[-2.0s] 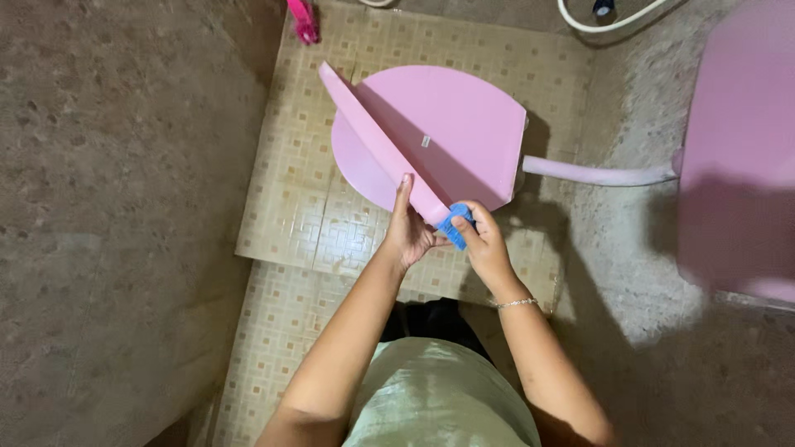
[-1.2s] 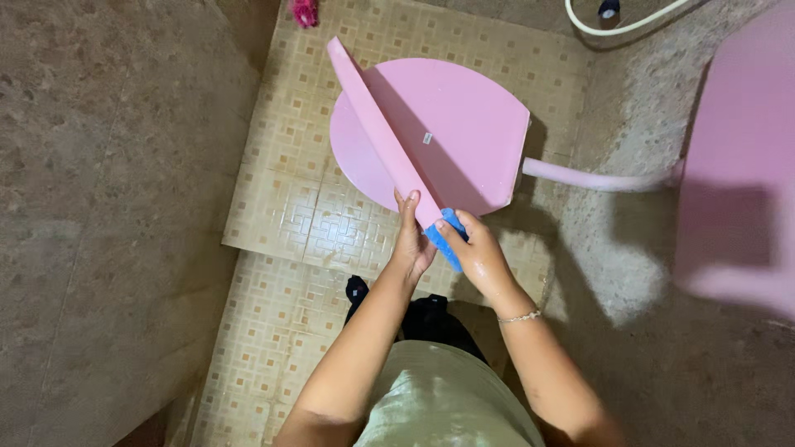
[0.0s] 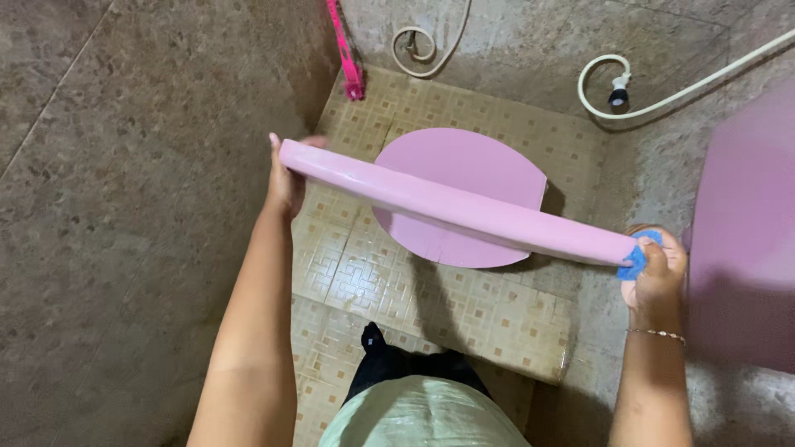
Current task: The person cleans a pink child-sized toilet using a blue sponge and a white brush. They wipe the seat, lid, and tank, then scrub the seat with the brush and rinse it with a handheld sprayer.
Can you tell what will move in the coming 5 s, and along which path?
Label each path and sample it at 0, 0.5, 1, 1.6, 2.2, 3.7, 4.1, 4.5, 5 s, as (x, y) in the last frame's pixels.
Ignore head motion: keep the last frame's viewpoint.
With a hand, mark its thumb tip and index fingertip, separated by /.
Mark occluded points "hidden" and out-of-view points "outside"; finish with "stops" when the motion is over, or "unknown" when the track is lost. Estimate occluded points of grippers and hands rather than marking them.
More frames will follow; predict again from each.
pink rectangular toilet tank lid: (457, 209) (455, 210) (471, 225) (476, 216) (476, 217) (478, 223) (477, 219) (474, 215) (470, 214)
blue sponge: (638, 255) (617, 231) (455, 208) (449, 200) (441, 203) (448, 206) (441, 203) (493, 211) (486, 212)
left hand: (268, 140)/(303, 136) (303, 152)/(310, 164) (370, 172)/(372, 199) (367, 186)/(375, 212) (370, 187)/(377, 214) (371, 188)/(378, 216) (378, 186)/(384, 215) (371, 188)/(378, 214) (363, 190)/(373, 215)
right hand: (646, 239)/(637, 242) (631, 222)/(621, 222) (460, 207)/(457, 192) (441, 210)/(440, 189) (437, 215)/(436, 192) (447, 221)/(445, 197) (436, 223)/(437, 199) (487, 217)/(489, 196) (475, 221)/(475, 199)

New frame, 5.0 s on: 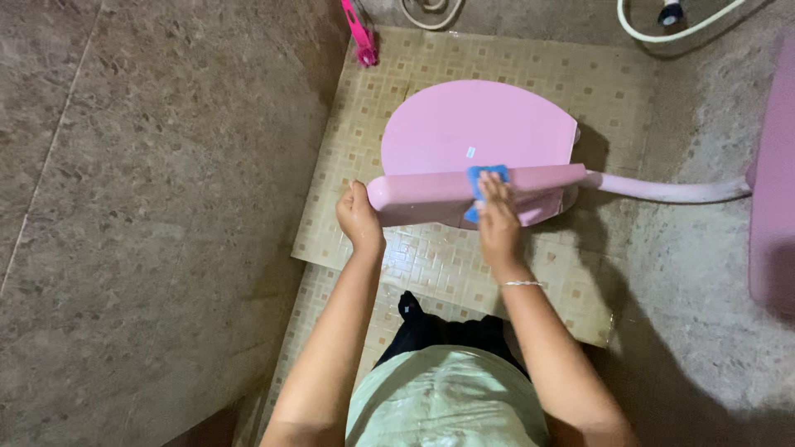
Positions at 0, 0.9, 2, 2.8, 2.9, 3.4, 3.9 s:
blue sponge: (487, 187) (444, 188) (514, 178) (513, 177) (496, 176) (514, 180) (431, 184)
left hand: (354, 180)/(368, 204) (360, 178)/(373, 202) (347, 192)/(360, 214) (348, 196)/(363, 212) (348, 190)/(362, 209) (348, 185)/(361, 205) (340, 182)/(353, 202)
right hand: (476, 198)/(473, 174) (445, 207)/(446, 181) (509, 185)/(505, 165) (507, 184)/(505, 163) (489, 184)/(487, 163) (509, 190)/(506, 166) (439, 198)/(431, 177)

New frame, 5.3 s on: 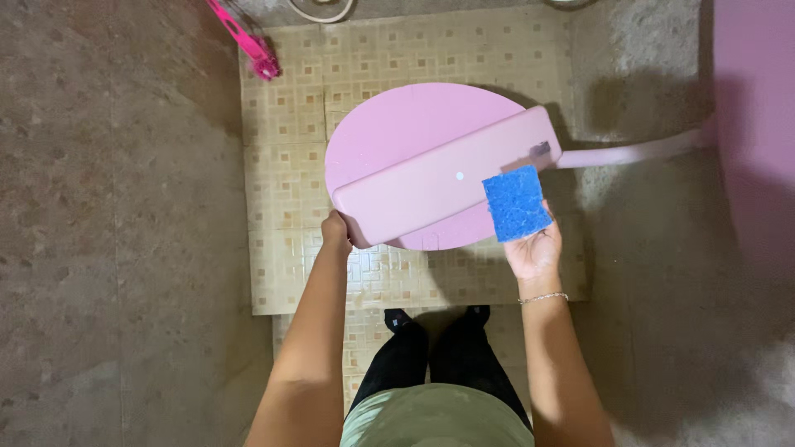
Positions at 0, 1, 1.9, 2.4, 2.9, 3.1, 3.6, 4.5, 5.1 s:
blue sponge: (517, 204) (494, 216) (503, 202) (480, 189) (482, 185) (474, 180) (447, 168) (431, 114) (431, 114)
left hand: (334, 210)/(346, 212) (332, 220)/(343, 214) (262, 303)/(322, 242) (273, 297)/(330, 247) (303, 245)/(354, 218) (312, 232)/(361, 209) (285, 229)/(304, 205) (99, 96)/(119, 70) outside
right hand: (548, 203)/(528, 191) (525, 213)/(504, 201) (538, 188)/(507, 173) (518, 174)/(487, 166) (516, 175)/(493, 168) (497, 176)/(497, 174) (435, 173)/(453, 157) outside outside

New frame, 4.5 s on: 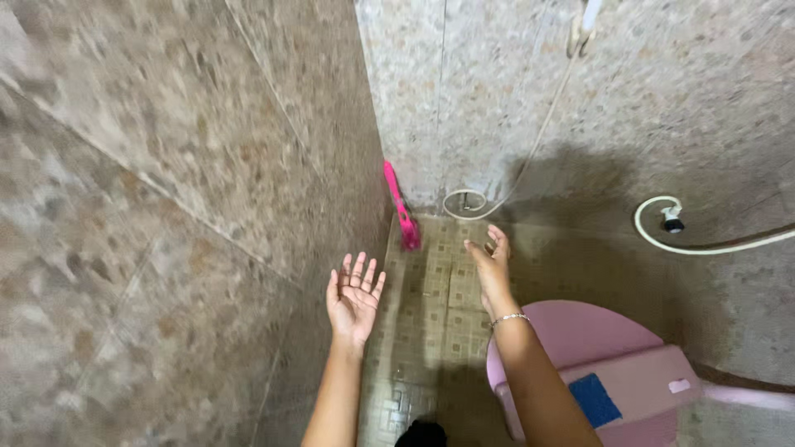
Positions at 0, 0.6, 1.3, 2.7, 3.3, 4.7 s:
white handheld sprayer: (589, 17) (589, 17) (589, 17) (617, 150) (628, 200) (616, 267)
left hand: (334, 272)/(351, 256) (390, 181)/(408, 173) (438, 129)/(450, 132) (538, 178)/(577, 213) (558, 241)/(554, 254) (606, 304)/(608, 314)
right hand: (468, 245)/(490, 227) (523, 212)/(550, 205) (513, 154)/(544, 150) (553, 206)/(568, 187) (561, 244)/(589, 239) (552, 275)/(549, 277)

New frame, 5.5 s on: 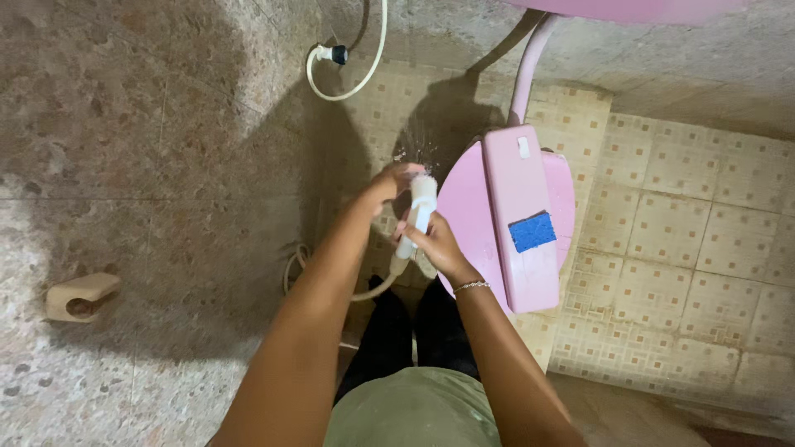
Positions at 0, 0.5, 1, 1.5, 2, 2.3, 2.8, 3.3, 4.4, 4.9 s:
blue sponge: (532, 231) (532, 231) (532, 231) (532, 231) (532, 231) (532, 231) (523, 227) (554, 230) (552, 227) (551, 220)
white handheld sprayer: (417, 215) (413, 200) (410, 221) (405, 227) (427, 240) (448, 247) (480, 256) (500, 265) (528, 257) (537, 254)
left hand: (416, 172)/(425, 179) (414, 234)/(412, 215) (392, 229)/(401, 240) (389, 239)/(395, 246) (412, 253)/(412, 257) (439, 259)/(431, 264) (478, 269)/(464, 274) (490, 275)/(478, 284) (524, 269)/(509, 278) (532, 265)/(516, 277)
right hand: (403, 226)/(402, 221) (402, 221)/(402, 208) (479, 178)/(463, 174) (437, 156)/(429, 154) (476, 226)/(472, 227) (494, 273)/(498, 267) (492, 245)/(516, 220) (534, 226)/(530, 212) (532, 215)/(523, 210) (533, 210)/(523, 211)

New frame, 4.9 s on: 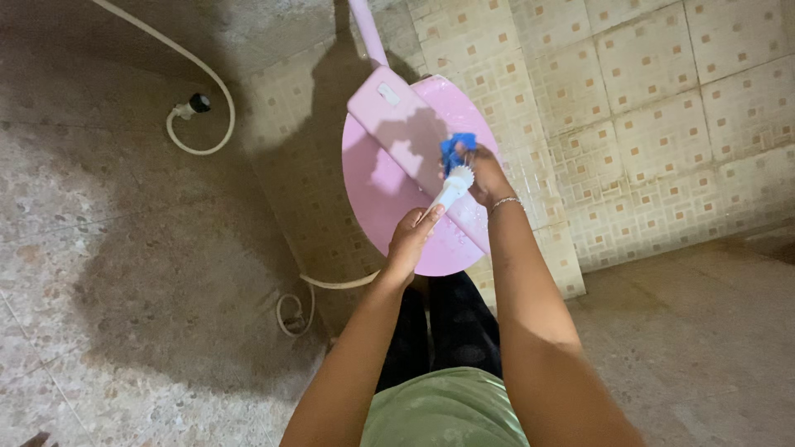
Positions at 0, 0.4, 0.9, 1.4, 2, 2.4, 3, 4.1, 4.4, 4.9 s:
blue sponge: (457, 150) (441, 162) (452, 163) (455, 192) (494, 217) (516, 230) (554, 249) (573, 247) (569, 249) (567, 255)
white handheld sprayer: (448, 194) (449, 197) (443, 197) (376, 188) (338, 184) (412, 212) (460, 217) (430, 186) (373, 146) (416, 176)
left hand: (439, 209)/(439, 224) (440, 212)/(441, 226) (432, 211)/(433, 226) (369, 196)/(374, 204) (332, 192)/(340, 204) (403, 221)/(399, 231) (453, 225)/(440, 237) (421, 192)/(419, 201) (370, 161)/(375, 171) (405, 188)/(406, 192)
right hand: (461, 142)/(455, 146) (457, 150)/(447, 159) (454, 160)/(447, 160) (470, 164)/(464, 163) (524, 180)/(512, 176) (544, 197)/(527, 191) (567, 225)/(555, 215) (581, 225)/(568, 216) (582, 225)/(568, 216) (587, 223)/(572, 214)

